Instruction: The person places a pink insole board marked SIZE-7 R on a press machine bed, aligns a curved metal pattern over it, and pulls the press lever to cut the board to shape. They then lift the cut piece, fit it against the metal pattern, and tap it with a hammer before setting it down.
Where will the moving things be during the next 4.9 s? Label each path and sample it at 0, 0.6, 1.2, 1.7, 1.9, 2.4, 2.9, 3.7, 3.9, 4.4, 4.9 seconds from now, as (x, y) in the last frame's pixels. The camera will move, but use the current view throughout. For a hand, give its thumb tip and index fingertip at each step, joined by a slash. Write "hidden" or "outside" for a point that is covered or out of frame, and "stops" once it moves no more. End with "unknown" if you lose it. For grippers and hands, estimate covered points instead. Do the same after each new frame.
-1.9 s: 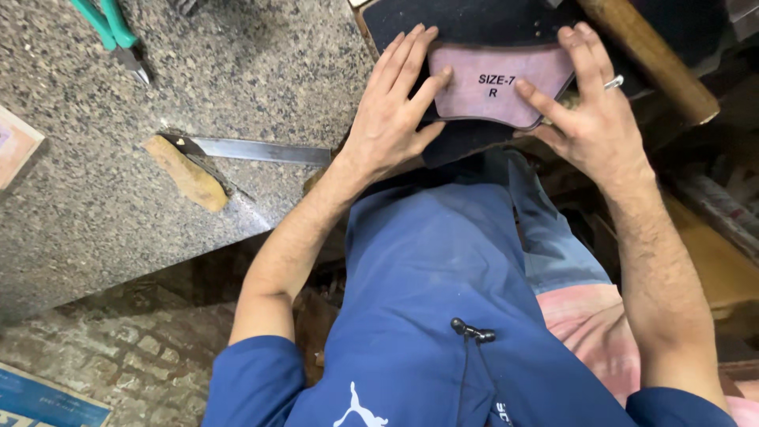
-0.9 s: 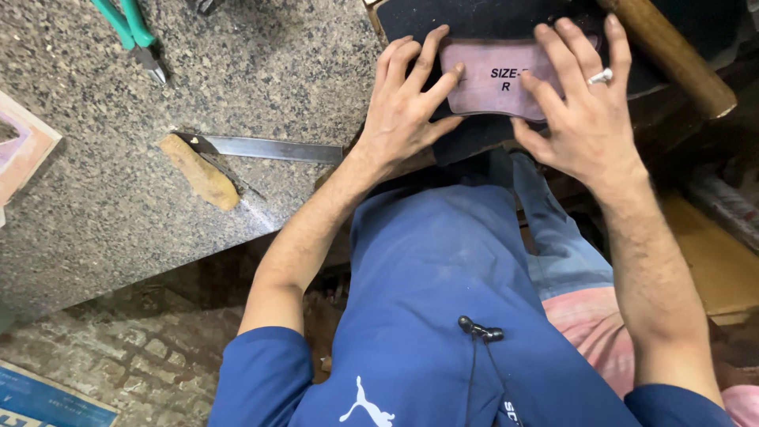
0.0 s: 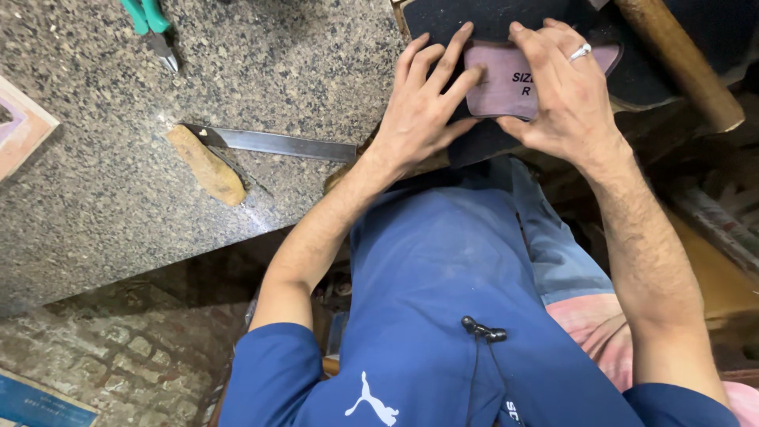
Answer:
pink SIZE-7 R board: (533, 81) (531, 81) (533, 82) (481, 37) stops
bent metal strip pattern: (533, 79) (532, 81) (535, 84) (530, 82) (528, 77) (511, 46) (486, 42) outside outside outside outside
long steel press lever: hidden hidden hidden hidden hidden hidden hidden (716, 141) (677, 120) (676, 132) (676, 128)
left hand: (469, 123)/(478, 65) (434, 133)/(461, 111) (430, 138)/(466, 112) (423, 133)/(463, 110) (428, 128)/(462, 108) (410, 119)/(444, 94) (398, 99)/(421, 79) outside outside outside outside
right hand: (504, 115)/(515, 32) (505, 119)/(511, 41) (504, 123)/(511, 48) (506, 132)/(529, 84) (529, 123)/(544, 119) (525, 97)/(531, 91) (513, 83)/(531, 73) (728, 196)/(756, 220) (690, 179)/(707, 191) (688, 183)/(712, 193) (688, 182)/(706, 190)

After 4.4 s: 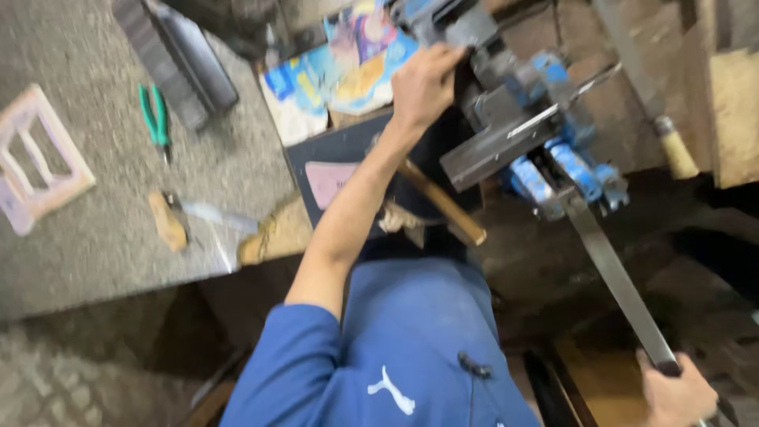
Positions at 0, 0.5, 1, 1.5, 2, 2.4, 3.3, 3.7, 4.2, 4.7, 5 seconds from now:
bent metal strip pattern: (436, 26) (437, 22) (433, 22) (437, 21) (440, 8) outside (474, 139) (419, 195) (418, 210) (400, 197) (398, 197)
long steel press lever: (621, 285) (620, 281) (611, 272) (613, 267) (622, 254) (631, 251) hidden hidden (575, 288) stops
left hand: (453, 64)/(465, 46) (456, 63)/(467, 49) (454, 60)/(466, 45) (456, 56)/(468, 39) (449, 44)/(475, 25) (464, 30)/(486, 15) (377, 182)/(398, 182) (327, 218)/(368, 252) (305, 214)/(330, 241) (332, 249)/(275, 215) (335, 217)/(293, 185)
right hand: (630, 334)/(655, 347) (629, 332)/(649, 344) (629, 327)/(650, 336) (621, 323)/(644, 328) (625, 311)/(647, 314) (634, 309)/(657, 314) (539, 169)/(592, 108) (533, 168)/(486, 140) (525, 189)/(503, 156) (482, 201)/(478, 196) (492, 201)/(478, 170)

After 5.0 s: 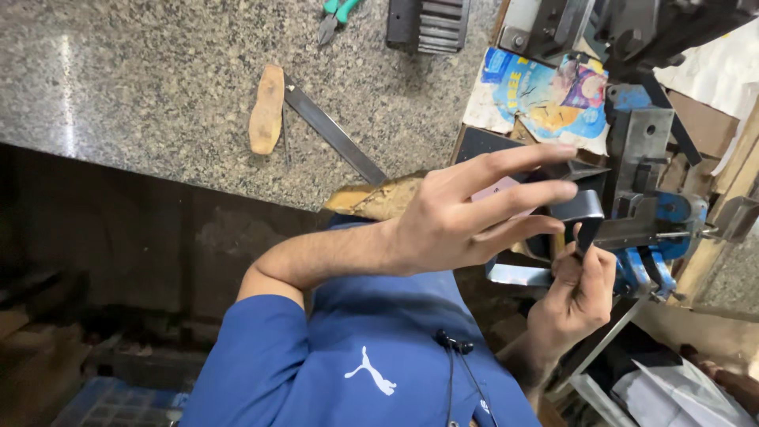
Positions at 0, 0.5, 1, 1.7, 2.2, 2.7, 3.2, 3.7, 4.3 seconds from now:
bent metal strip pattern: (549, 225) (555, 228) (563, 223) (560, 187) (546, 194) (450, 162) (408, 142) (448, 150) (451, 158)
left hand: (557, 229)/(570, 187) (542, 202)/(568, 190) (545, 220)/(581, 206) (535, 251)/(610, 289) (534, 262)/(616, 340) (422, 150)/(439, 156) (378, 133)/(390, 143) (428, 160)/(451, 146) (438, 173)/(451, 149)
right hand: (574, 256)/(579, 229) (574, 245)/(584, 220) (581, 249)/(593, 224) (581, 232)/(593, 209) (571, 230)/(585, 208) (474, 196)/(470, 182) (473, 190)/(515, 146) (436, 196)/(505, 144) (439, 212)/(509, 159)

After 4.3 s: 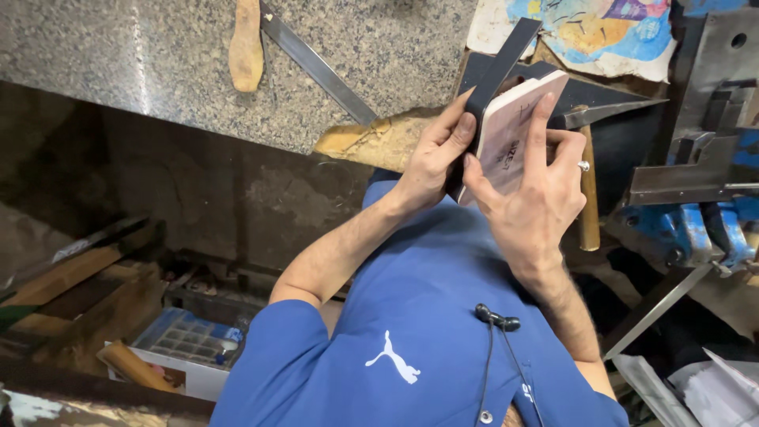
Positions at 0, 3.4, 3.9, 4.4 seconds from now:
pink SIZE-7 R board: (510, 139) (558, 126) stops
bent metal strip pattern: (486, 101) (447, 69) stops
long steel press lever: (655, 311) (655, 311) (655, 311) (628, 306)
left hand: (469, 118)/(489, 91) (659, 1)/outside unknown

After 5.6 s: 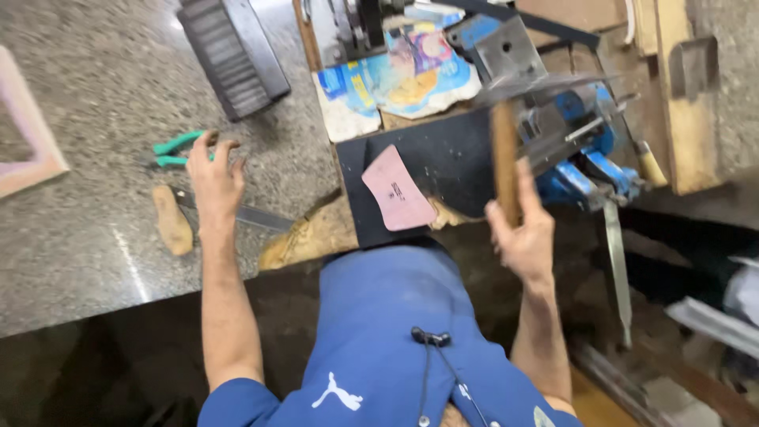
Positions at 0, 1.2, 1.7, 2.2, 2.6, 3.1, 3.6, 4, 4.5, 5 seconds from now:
pink SIZE-7 R board: (396, 191) (396, 191) (376, 197) (374, 207) (387, 249) (407, 258) (408, 255) (401, 198) (407, 191) (401, 199)
bent metal strip pattern: hidden (363, 178) (373, 183) (380, 181) (412, 212) (425, 222) (425, 219) (388, 181) (388, 178) (403, 149)
wooden-handled hammer: (506, 148) (466, 182) (452, 182) stops
left hand: (249, 153)/(242, 130) (357, 183)/(349, 178) (383, 193)/(369, 170) (380, 196)/(366, 163) (409, 248)/(390, 196) (419, 297)/(401, 225) (418, 278)/(400, 220) (398, 207)/(395, 184) (391, 201)/(385, 182) (399, 182)/(395, 157)
right hand: (493, 204)/(525, 160) (471, 219)/(487, 181) (395, 211)/(412, 168) (421, 199)/(423, 164) (460, 252)/(472, 211) (475, 291)/(485, 229) (468, 278)/(477, 227) (434, 207)/(433, 192) (427, 200)/(432, 180) (443, 203)/(455, 183)

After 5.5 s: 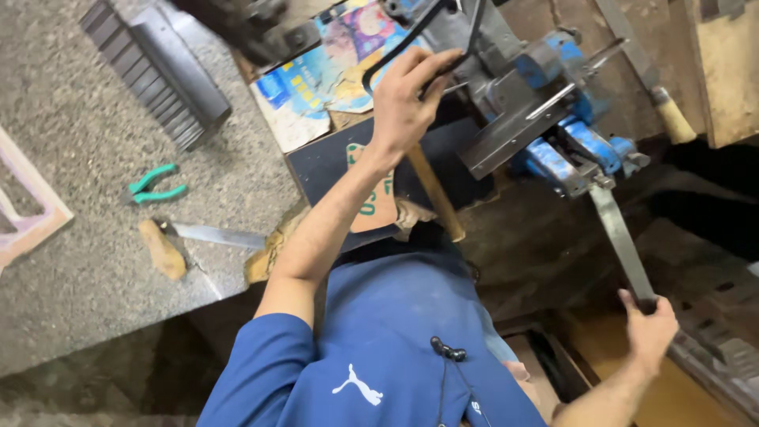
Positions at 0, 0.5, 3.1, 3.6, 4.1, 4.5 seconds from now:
pink SIZE-7 R board: (371, 193) (371, 193) (371, 193) (371, 193) (360, 178) (358, 175)
bent metal strip pattern: (427, 42) (411, 50) hidden outside (349, 50) (302, 102)
long steel press lever: (623, 247) (625, 292) (622, 266) (631, 224) stops
right hand: (608, 276)/(649, 281) (651, 333)/(671, 345) (628, 308)/(644, 310) (631, 252)/(654, 249) (385, 156)/(408, 106) (388, 152)/(408, 98)

